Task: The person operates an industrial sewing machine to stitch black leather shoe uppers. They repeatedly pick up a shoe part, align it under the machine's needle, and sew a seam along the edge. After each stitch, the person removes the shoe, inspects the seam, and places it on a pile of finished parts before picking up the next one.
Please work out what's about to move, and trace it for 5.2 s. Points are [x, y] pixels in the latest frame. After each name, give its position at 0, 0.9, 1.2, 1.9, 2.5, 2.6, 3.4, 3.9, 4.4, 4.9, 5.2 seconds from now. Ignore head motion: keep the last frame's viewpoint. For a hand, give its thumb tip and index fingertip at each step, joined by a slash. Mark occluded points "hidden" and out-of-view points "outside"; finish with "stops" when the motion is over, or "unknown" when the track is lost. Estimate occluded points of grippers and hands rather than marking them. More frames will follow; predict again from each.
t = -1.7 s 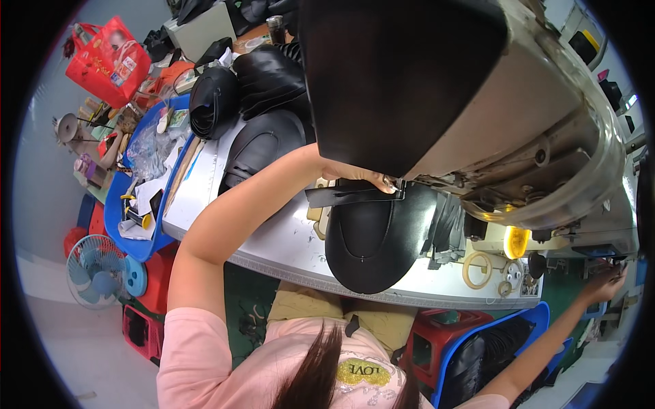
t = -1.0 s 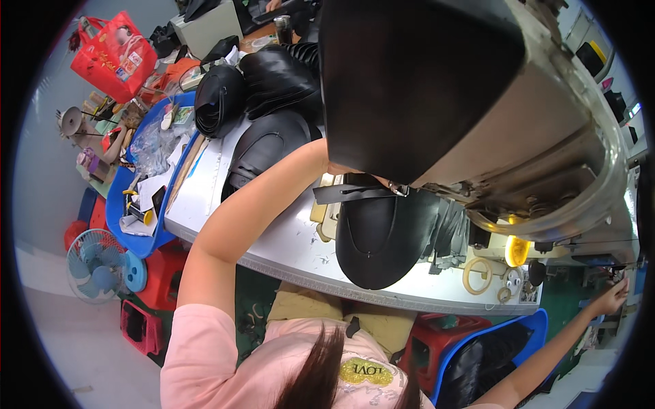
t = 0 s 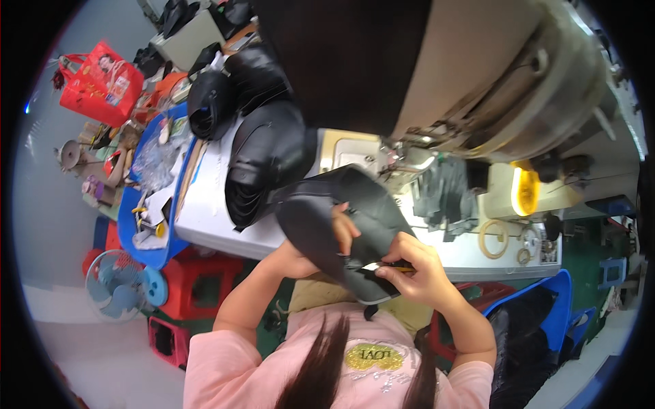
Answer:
black leather shoe upper: [343, 227] [347, 209] [331, 198] [335, 204] [354, 211] [363, 217] [372, 219] [370, 223] [398, 196] stops
yellow-handled thread snips: [389, 268] [452, 257] [393, 268] [394, 253] hidden hidden hidden hidden [443, 197] hidden hidden
left hand: [348, 265]/[334, 266] [300, 233]/[322, 211] [295, 226]/[317, 210] [316, 237]/[326, 213] [329, 236]/[349, 223] [341, 260]/[355, 254] [355, 260]/[364, 251] [353, 260]/[363, 252] [371, 181]/[382, 173] [378, 181]/[386, 168] [376, 173]/[387, 165]
right hand: [378, 270]/[388, 258] [430, 251]/[443, 220] [378, 264]/[385, 248] [366, 247]/[368, 254] [371, 253]/[370, 221] [374, 251]/[374, 225] [383, 245]/[381, 229] [378, 245]/[374, 226] [416, 202]/[424, 200] [432, 196]/[439, 195] [428, 194]/[435, 195]

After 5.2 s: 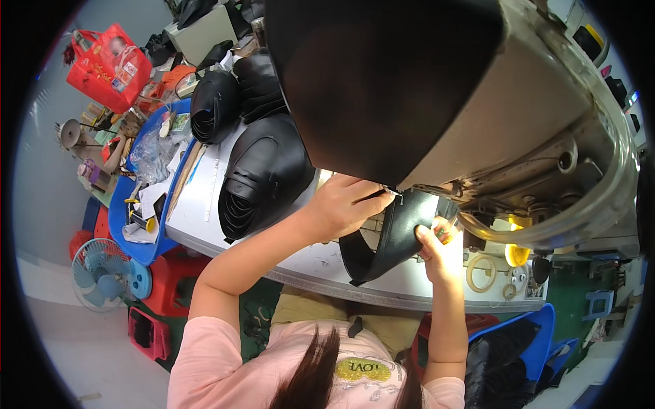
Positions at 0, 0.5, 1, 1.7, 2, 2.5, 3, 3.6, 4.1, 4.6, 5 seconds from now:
black leather shoe upper: [397, 230] [398, 224] [396, 221] [400, 222] [399, 221] [398, 228] [398, 227] [396, 229] [311, 261] [210, 262] [264, 170]
yellow-handled thread snips: hidden hidden hidden hidden hidden hidden hidden hidden [367, 248] [426, 249] [415, 251]
left hand: [375, 205]/[387, 199] [381, 185]/[382, 184] [373, 186]/[376, 185] [375, 186]/[383, 185] [373, 186]/[380, 185] [382, 201]/[386, 196] [380, 200]/[385, 196] [366, 196]/[380, 193] [315, 242]/[318, 232] [204, 241]/[189, 231] [247, 188]/[252, 192]

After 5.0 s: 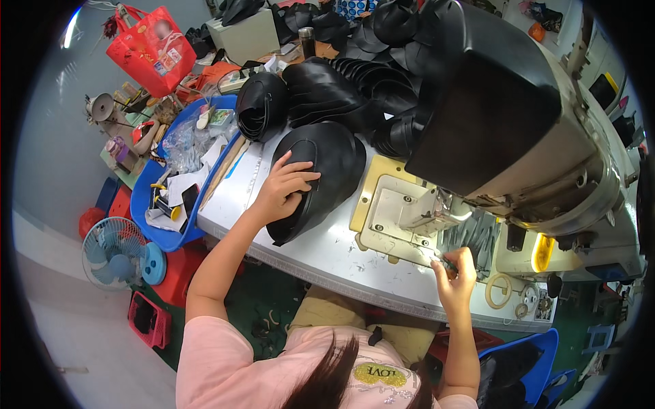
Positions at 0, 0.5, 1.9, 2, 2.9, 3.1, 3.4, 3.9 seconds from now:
black leather shoe upper: [262, 103] [266, 97] [206, 184] [206, 188] [405, 254] [405, 255] [411, 263] [413, 244]
yellow-handled thread snips: [447, 264] [450, 293] [450, 267] [453, 270] [437, 289] [436, 289] [484, 276] [450, 258]
black leather strap: hidden hidden [450, 240] [450, 242] [400, 294] [398, 297] [390, 286] [391, 265]
left hand: [296, 189]/[303, 193] [279, 127]/[267, 111] [165, 206]/[177, 191] [164, 211]/[179, 194] [407, 276]/[395, 293] [413, 283]/[413, 284] [407, 280]/[407, 276] [404, 262]/[403, 254]
right hand: [434, 262]/[448, 260] [443, 292]/[450, 291] [444, 258]/[451, 262] [448, 260]/[454, 262] [423, 280]/[426, 283] [423, 280]/[426, 284] [447, 272]/[458, 266] [416, 267]/[422, 252]

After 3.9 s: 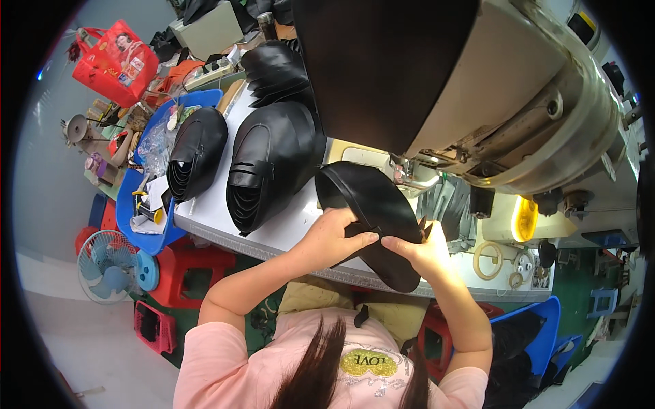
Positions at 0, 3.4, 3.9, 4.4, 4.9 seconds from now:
black leather shoe upper: [374, 217] hidden hidden [387, 221] [387, 219]
black leather strap: [358, 241] hidden hidden [361, 182] [363, 182]
right hand: [385, 242]/[393, 225] [633, 254]/[636, 252] [545, 267]/[543, 256] [619, 260]/[625, 255] [635, 249]/[635, 250]

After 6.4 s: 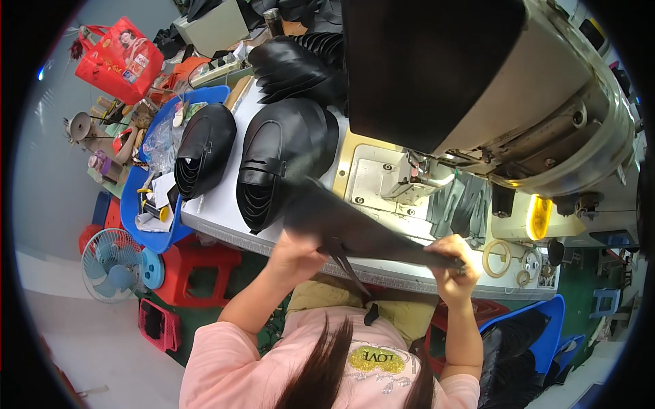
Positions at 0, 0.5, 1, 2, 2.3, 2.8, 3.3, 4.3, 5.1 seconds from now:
black leather shoe upper: [353, 227] [358, 215] [364, 218] [393, 238] [392, 236] [391, 235] [404, 216] [415, 211] [416, 203]
yellow-handled thread snips: [460, 269] [440, 263] [422, 258] hidden hidden hidden [447, 204] hidden hidden
left hand: [317, 246]/[323, 216] [329, 242]/[360, 243] [335, 241]/[361, 237] [376, 278]/[385, 272] [370, 278]/[381, 269] [370, 278]/[383, 267] [377, 212]/[395, 203] [390, 179]/[398, 168] [397, 163]/[400, 161]
right hand: [426, 267]/[438, 243] [407, 263]/[405, 260] [393, 258]/[410, 244] [402, 265]/[401, 244] [401, 259]/[399, 246] [395, 267]/[398, 238] [414, 205]/[414, 198] [434, 206]/[449, 213] unknown

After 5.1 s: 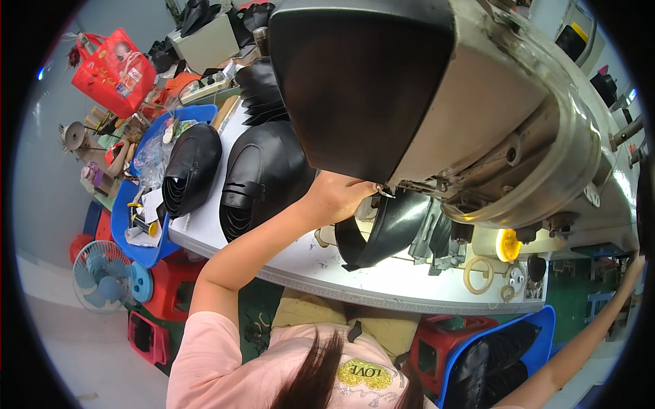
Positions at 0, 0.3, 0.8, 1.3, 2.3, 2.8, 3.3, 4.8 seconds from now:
black leather shoe upper: [391, 225] [396, 226] [395, 225] [394, 230] [397, 227] [399, 231] [320, 254] [271, 175]
left hand: [373, 186]/[375, 184] [377, 189]/[381, 186] [373, 190]/[379, 187] [374, 200]/[382, 196] [370, 201]/[382, 197] [360, 206]/[374, 198] [315, 238]/[319, 227] [165, 167]/[173, 165]
right hand: [635, 250]/[633, 251] [603, 262]/[604, 254] [584, 271]/[588, 264] [536, 277]/[534, 269] [593, 276]/[582, 276] [487, 263]/[489, 259] [360, 245]/[375, 235] [419, 197]/[433, 188]

